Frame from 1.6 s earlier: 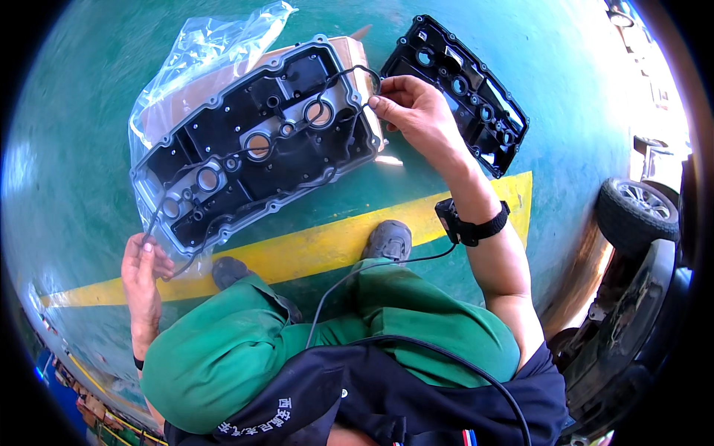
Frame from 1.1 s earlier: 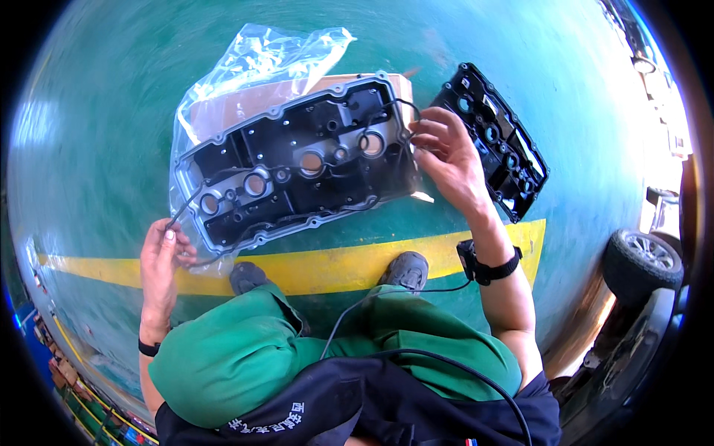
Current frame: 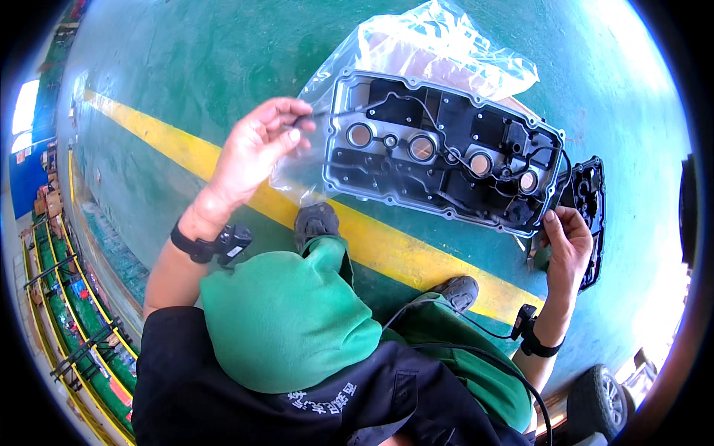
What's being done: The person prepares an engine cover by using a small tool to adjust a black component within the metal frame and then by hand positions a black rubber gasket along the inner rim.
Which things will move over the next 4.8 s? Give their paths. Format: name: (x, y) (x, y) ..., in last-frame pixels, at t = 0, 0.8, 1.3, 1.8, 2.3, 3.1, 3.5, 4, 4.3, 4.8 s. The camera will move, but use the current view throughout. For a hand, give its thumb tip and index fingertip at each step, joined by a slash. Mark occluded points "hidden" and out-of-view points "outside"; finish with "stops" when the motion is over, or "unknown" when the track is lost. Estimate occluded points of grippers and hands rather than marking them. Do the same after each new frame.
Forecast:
black rubber gasket loop: (441, 143) (457, 124) (458, 120) (486, 96) (433, 164) (438, 149) (438, 162) (441, 154) (467, 36) (453, 154)
left hand: (300, 134)/(307, 106) (397, 210)/(410, 189) (390, 174)/(403, 177) (313, 121)/(326, 134) (314, 155)/(321, 151) (313, 110)/(321, 97) (332, 88)/(338, 73) (329, 77)/(338, 67) (213, 29)/outside (318, 176)/(319, 146)
right hand: (549, 213)/(548, 213) (412, 207)/(412, 201) (480, 152)/(458, 149) (658, 120)/(628, 80) (508, 240)/(490, 255) (549, 163)/(556, 145) (543, 237)/(550, 218) (564, 210)/(568, 198) (670, 224)/(675, 200) (567, 217)/(561, 206)

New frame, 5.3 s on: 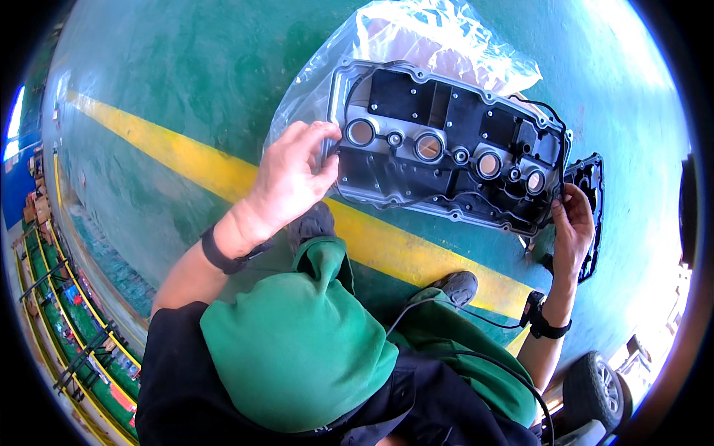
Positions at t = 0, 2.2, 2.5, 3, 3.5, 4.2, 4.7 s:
left hand: (329, 156)/(331, 137) (317, 192)/(326, 174) (318, 189)/(324, 176) (319, 189)/(325, 180) (327, 184)/(322, 165) (329, 167)/(326, 167) (330, 160)/(327, 165)
right hand: (555, 201)/(564, 184) (412, 213)/(400, 194) (411, 214)/(400, 198) (395, 217)/(386, 196) (400, 224)/(382, 200) stops

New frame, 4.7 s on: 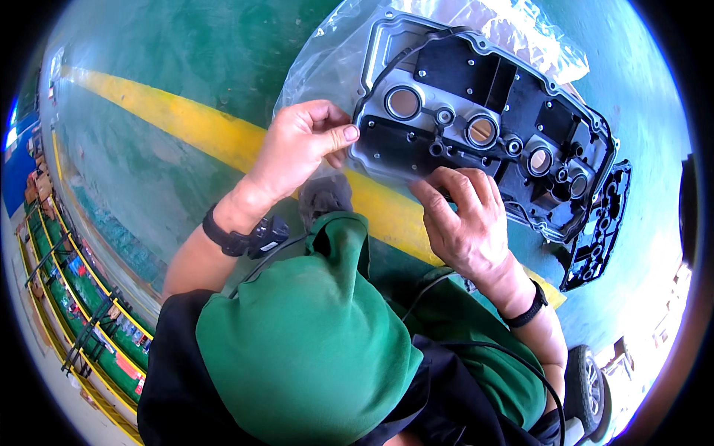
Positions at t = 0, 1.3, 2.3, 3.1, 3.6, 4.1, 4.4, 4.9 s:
left hand: (356, 130)/(352, 135) (361, 165)/(366, 155) (391, 181)/(384, 176) (399, 179)/(393, 173) stops
right hand: (434, 206)/(420, 183) (396, 197)/(390, 178) (432, 206)/(427, 190) (436, 206)/(428, 189) (433, 205)/(429, 191) (440, 204)/(439, 189) (446, 212)/(445, 191) (437, 209)/(433, 183)

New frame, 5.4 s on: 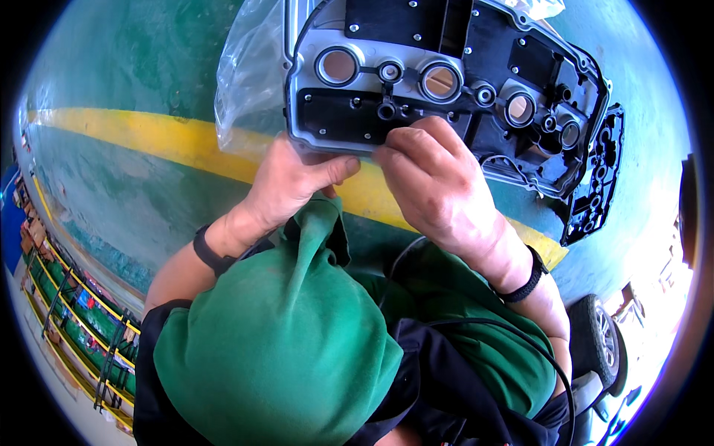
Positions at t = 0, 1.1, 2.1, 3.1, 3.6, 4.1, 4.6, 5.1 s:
left hand: (356, 162)/(352, 150) (360, 177)/(367, 160) (363, 152)/(366, 147) (397, 160)/(415, 155) (401, 162)/(424, 155) (416, 166)/(440, 158) (380, 158)/(400, 143) (385, 159)/(401, 152)
right hand: (396, 179)/(383, 149) (405, 172)/(406, 151) (409, 167)/(403, 150) (453, 160)/(438, 184) (467, 163)/(440, 177) (454, 177)/(439, 177) (459, 188)/(466, 167) (471, 182)/(469, 160)

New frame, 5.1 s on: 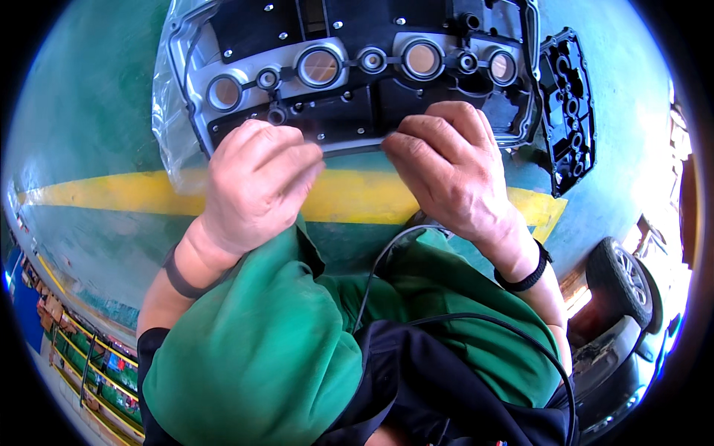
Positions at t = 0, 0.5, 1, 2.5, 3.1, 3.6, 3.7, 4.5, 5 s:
black rubber gasket loop: (363, 62) (363, 64) (364, 64) (383, 58) (395, 55) (384, 55) (386, 55) (401, 72) (444, 138)
left hand: (309, 162)/(315, 151) (358, 154)/(364, 146) (364, 154)/(367, 149) (343, 164)/(355, 157) (301, 165)/(306, 154) (150, 68)/(164, 54) (160, 66)/(179, 52) (200, 119)/(203, 100) (156, 114)/(157, 122)
right hand: (410, 159)/(396, 137) (422, 142)/(419, 127) (442, 146)/(438, 127) (465, 163)/(470, 155) (501, 140)/(496, 143) (521, 115)/(515, 91) (521, 119)/(514, 91) (638, 173)/(623, 137) unknown

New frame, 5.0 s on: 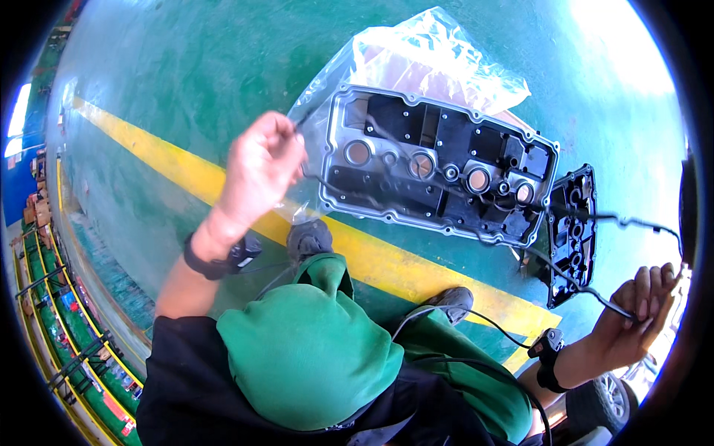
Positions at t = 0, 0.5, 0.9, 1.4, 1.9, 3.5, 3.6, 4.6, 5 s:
black rubber gasket loop: (485, 212) (452, 158) (457, 155) (451, 155) (449, 158) (406, 158) (410, 159) (426, 169) (424, 177)
left hand: (303, 135)/(299, 140) (392, 94)/(384, 59) (414, 226)/(402, 244) (384, 218)/(387, 192) (384, 215)/(393, 197) (306, 164)/(316, 157) (303, 164)/(313, 156) (317, 198)/(318, 190) (319, 194)/(317, 186)
right hand: (667, 304)/(668, 284) (514, 270)/(506, 267) (421, 248)/(420, 233) (432, 226)/(433, 212) (415, 237)/(418, 215) (476, 137)/(479, 115) (471, 144)/(474, 120) (467, 215)/(462, 207) (448, 245)/(444, 230)

